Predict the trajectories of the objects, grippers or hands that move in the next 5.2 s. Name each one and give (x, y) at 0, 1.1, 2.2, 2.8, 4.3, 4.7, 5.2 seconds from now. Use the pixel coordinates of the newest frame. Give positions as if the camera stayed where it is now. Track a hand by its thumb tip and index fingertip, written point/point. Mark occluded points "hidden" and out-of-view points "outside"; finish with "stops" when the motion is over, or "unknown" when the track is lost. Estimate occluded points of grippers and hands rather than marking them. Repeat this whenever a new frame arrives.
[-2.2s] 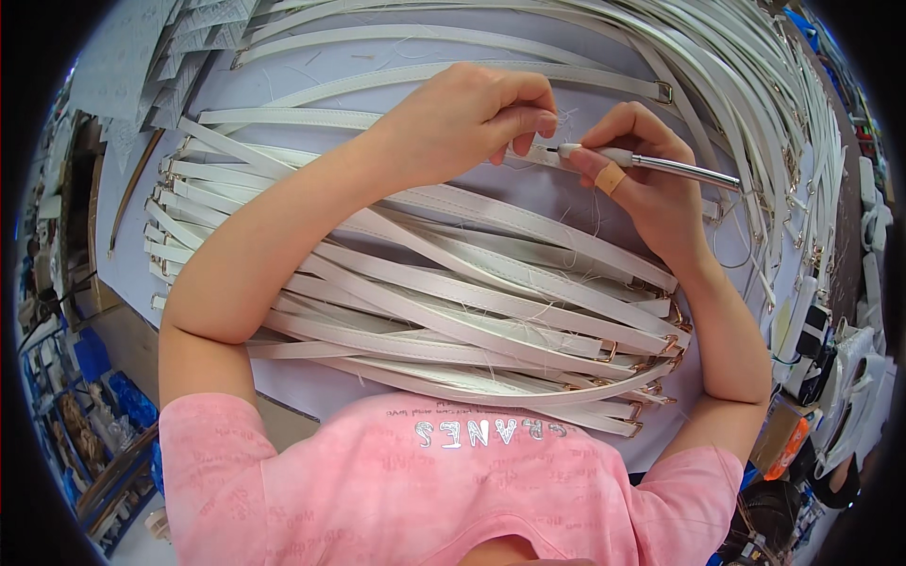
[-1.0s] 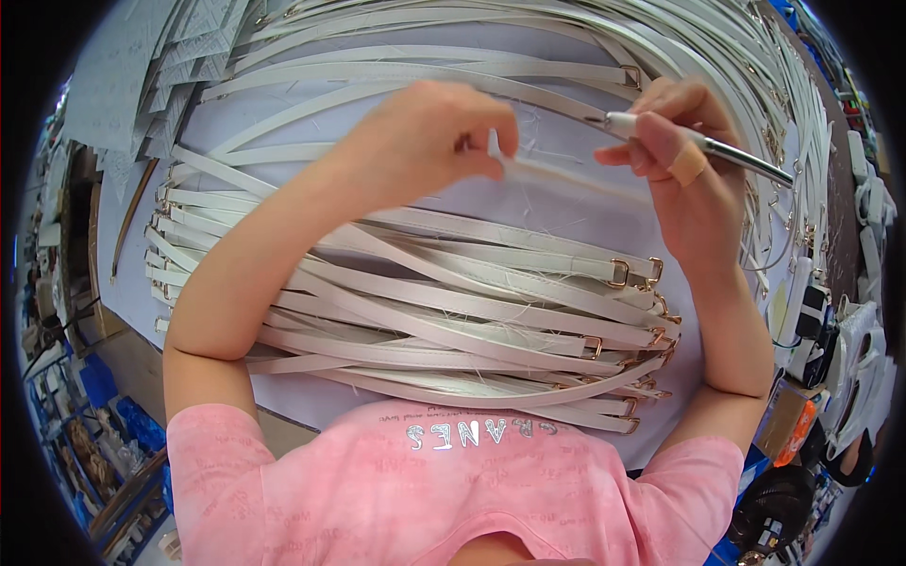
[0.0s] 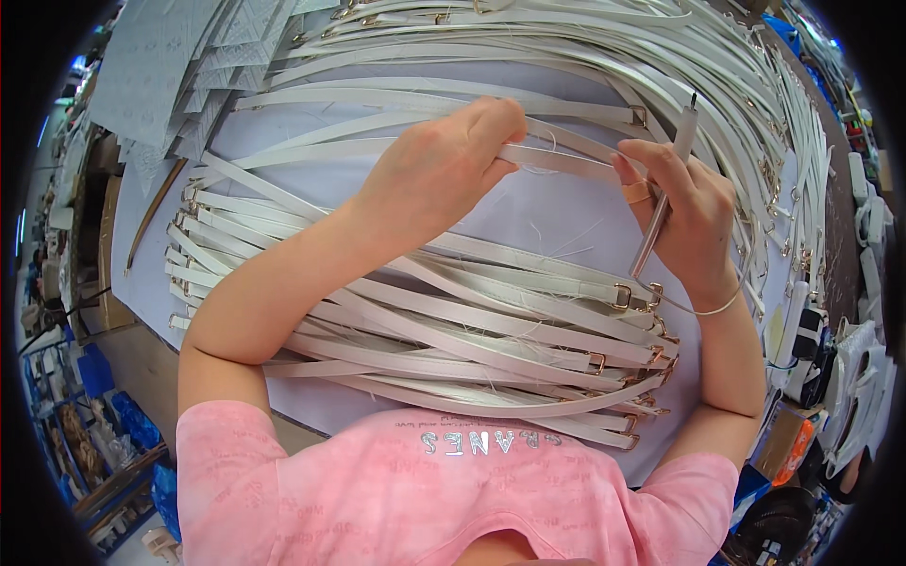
silver and white thread-burner pen: (668, 187) (671, 177) (618, 189) (669, 198) (650, 209) (640, 210) (633, 223)
white strap with gold buckle: (529, 156) (558, 201) (521, 197) (555, 222) (548, 224) stops
left hand: (511, 162)/(509, 139) (537, 202)/(531, 190) (543, 159)/(524, 173) (536, 222)/(553, 205) (529, 219)/(532, 193) (535, 222)/(531, 201) (525, 225)/(521, 216)
right hand: (622, 163)/(626, 144) (652, 142)/(609, 155) (555, 196)/(565, 187) (626, 191)/(629, 186) (603, 204)/(615, 201) (586, 217)/(600, 213) (574, 229)/(591, 222)

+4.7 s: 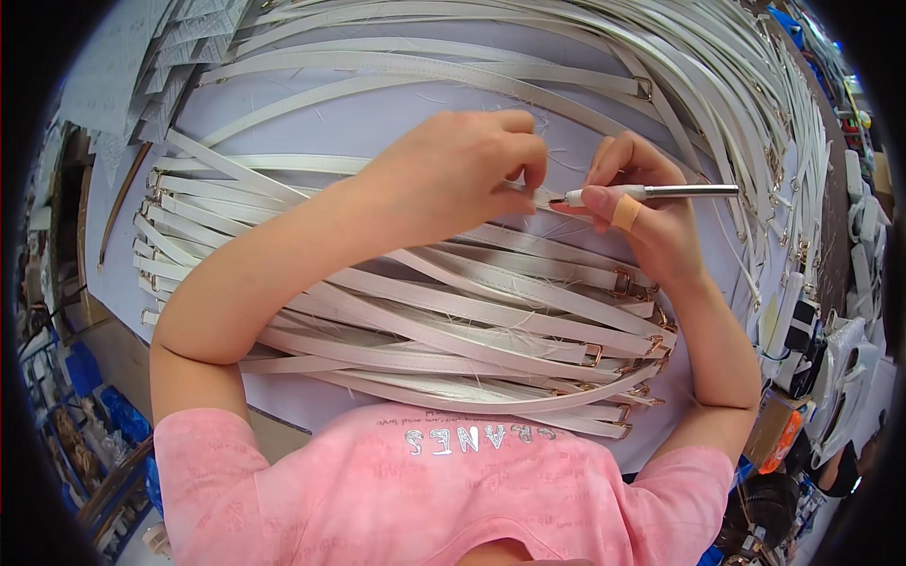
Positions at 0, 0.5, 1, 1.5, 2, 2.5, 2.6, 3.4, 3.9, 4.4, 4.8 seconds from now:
silver and white thread-burner pen: (646, 192) (637, 205) (634, 212) (624, 211) (622, 211) (664, 211) (654, 214) (645, 214) (658, 192) stops
white strap with gold buckle: (541, 201) (539, 201) (541, 201) (532, 197) (532, 196) (563, 203) (554, 202) (523, 191) (528, 196) (547, 210) (544, 207)
left hand: (527, 199)/(524, 176) (516, 202)/(511, 191) (520, 198)/(516, 185) (516, 189)/(504, 181) (513, 190)/(505, 182) (545, 196)/(548, 186) (546, 189)/(545, 179) (547, 171)/(538, 155) (534, 184)/(531, 173) (531, 198)/(535, 190) (520, 197)/(523, 184)
right hand: (586, 196)/(601, 192) (572, 209)/(590, 202) (568, 211)/(588, 206) (558, 211)/(576, 202) (564, 210)/(577, 201) (604, 207)/(619, 201) (589, 216)/(605, 207) (584, 217)/(598, 207) (616, 184)/(623, 190) (609, 185)/(619, 189) (610, 191)/(621, 192)

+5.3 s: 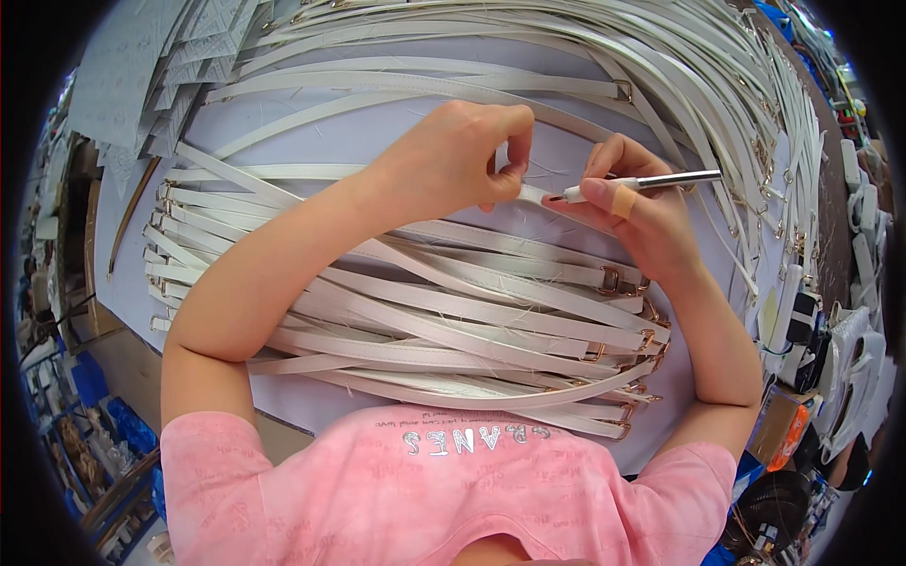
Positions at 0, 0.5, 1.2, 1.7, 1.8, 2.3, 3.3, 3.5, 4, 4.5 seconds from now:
silver and white thread-burner pen: (637, 184) (623, 204) (679, 180) (680, 194) (667, 192) (638, 184) (633, 203) (649, 198) stops
white strap with gold buckle: (529, 194) (520, 193) (552, 130) (434, 106) stops
white strap with gold buckle: (456, 232) (456, 232) (456, 232) (538, 202) (558, 198) (531, 202) (507, 197) (518, 200) (541, 203) (541, 202)
left hand: (513, 175)/(504, 160) (519, 173)/(520, 152) (510, 162)/(508, 146) (516, 207)/(519, 188) (522, 207)/(527, 191) (519, 189)/(507, 188) (519, 167)/(510, 158) (527, 180)/(523, 166) (543, 185)/(546, 177) (548, 186)/(552, 181)
right hand: (586, 185)/(597, 187) (557, 210)/(574, 200) (621, 168)/(625, 166) (634, 175)/(638, 170) (624, 176)/(629, 172) (589, 180)/(598, 182) (564, 201)/(577, 195) (588, 195)/(603, 194) stops

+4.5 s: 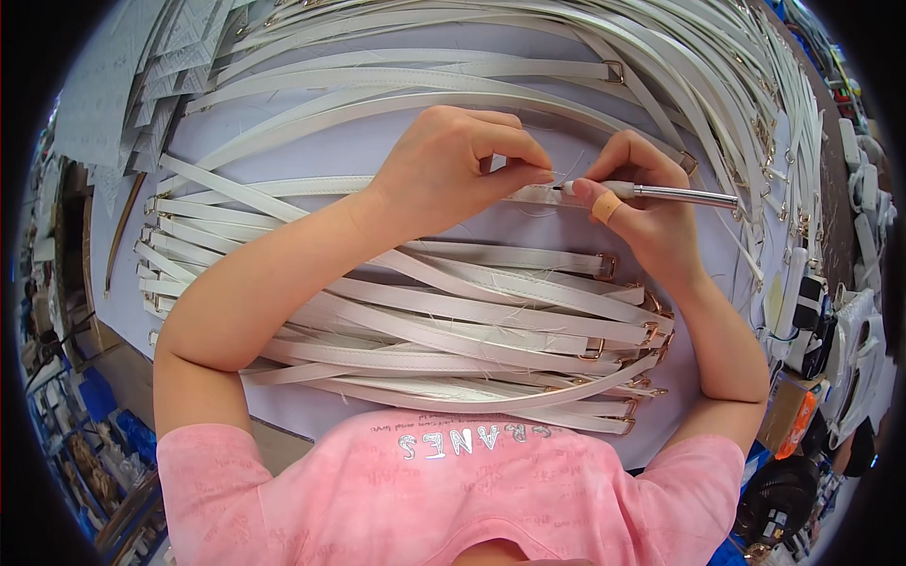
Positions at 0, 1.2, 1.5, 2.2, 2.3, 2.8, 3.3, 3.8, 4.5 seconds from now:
silver and white thread-burner pen: (644, 191) (621, 186) (696, 164) (647, 162) (648, 160) (649, 150) (648, 147) (648, 147) (649, 154)
left hand: (538, 176)/(542, 170) (528, 154)/(524, 153) (480, 179)/(489, 155) (477, 188)/(489, 171) (498, 206)/(510, 193) (506, 186)/(509, 175) (506, 191)/(507, 178) (504, 186)/(507, 178) (503, 185)/(495, 176)
right hand: (577, 189)/(595, 186) (551, 188)/(566, 180) (648, 145)/(651, 148) (608, 149)/(614, 156) (611, 147)/(614, 156) (614, 135)/(616, 149) (611, 133)/(613, 146) (613, 132)/(613, 143) (609, 137)/(617, 152)

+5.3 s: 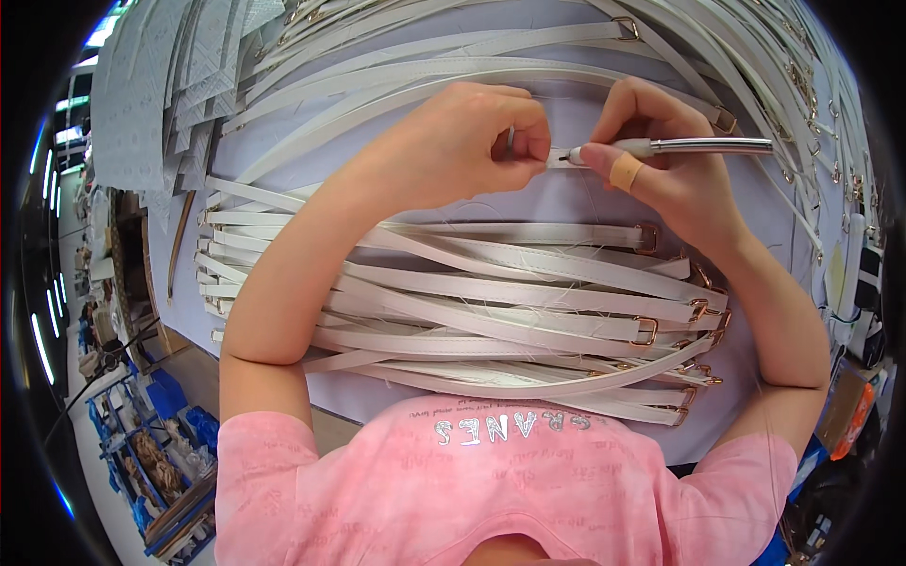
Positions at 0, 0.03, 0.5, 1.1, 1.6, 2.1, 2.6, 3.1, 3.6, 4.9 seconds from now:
silver and white thread-burner pen: (665, 146) (662, 146) (654, 150) (649, 153) (646, 154) (662, 113) (661, 116) (644, 149) (658, 113) (664, 165)
left hand: (528, 171)/(524, 157) (528, 171)/(525, 158) (538, 166)/(531, 159) (531, 162)/(526, 160) (529, 162)/(524, 160) (523, 161)/(521, 149) (523, 161)/(513, 152) (527, 152)/(510, 147) (530, 158)/(517, 145) (530, 165)/(519, 147)
right hand: (590, 155)/(611, 153) (589, 156)/(611, 152) (580, 165)/(604, 157) (574, 169)/(595, 160) (574, 167)/(591, 160) (606, 133)/(613, 135) (599, 138)/(613, 135) (570, 168)/(586, 158) (588, 134)/(604, 134) (623, 153)/(608, 129)

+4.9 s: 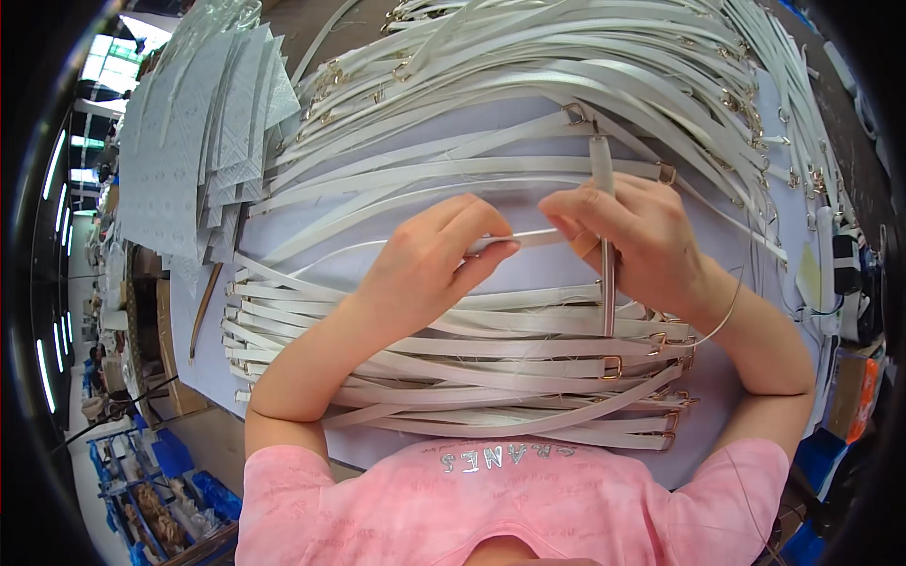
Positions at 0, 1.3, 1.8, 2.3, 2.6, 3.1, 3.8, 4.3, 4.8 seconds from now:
silver and white thread-burner pen: (606, 226) (612, 250) (584, 292) (685, 129) hidden hidden (685, 294) (613, 271) (606, 267)
white strap with gold buckle: (528, 238) (536, 256) (533, 263) (537, 250) (546, 244) (515, 221) (519, 210) (528, 227) (529, 226)
left hand: (504, 244)/(493, 231) (520, 276)/(508, 268) (519, 277)/(514, 267) (507, 260)/(515, 257) (513, 251)/(532, 246) (486, 223)/(498, 211) (508, 222)/(500, 206) (519, 239)/(511, 223) (523, 240)/(512, 223)
right hand: (574, 223)/(556, 208) (581, 246)/(581, 229) (570, 287)/(565, 275) (656, 106)/(674, 89) unknown

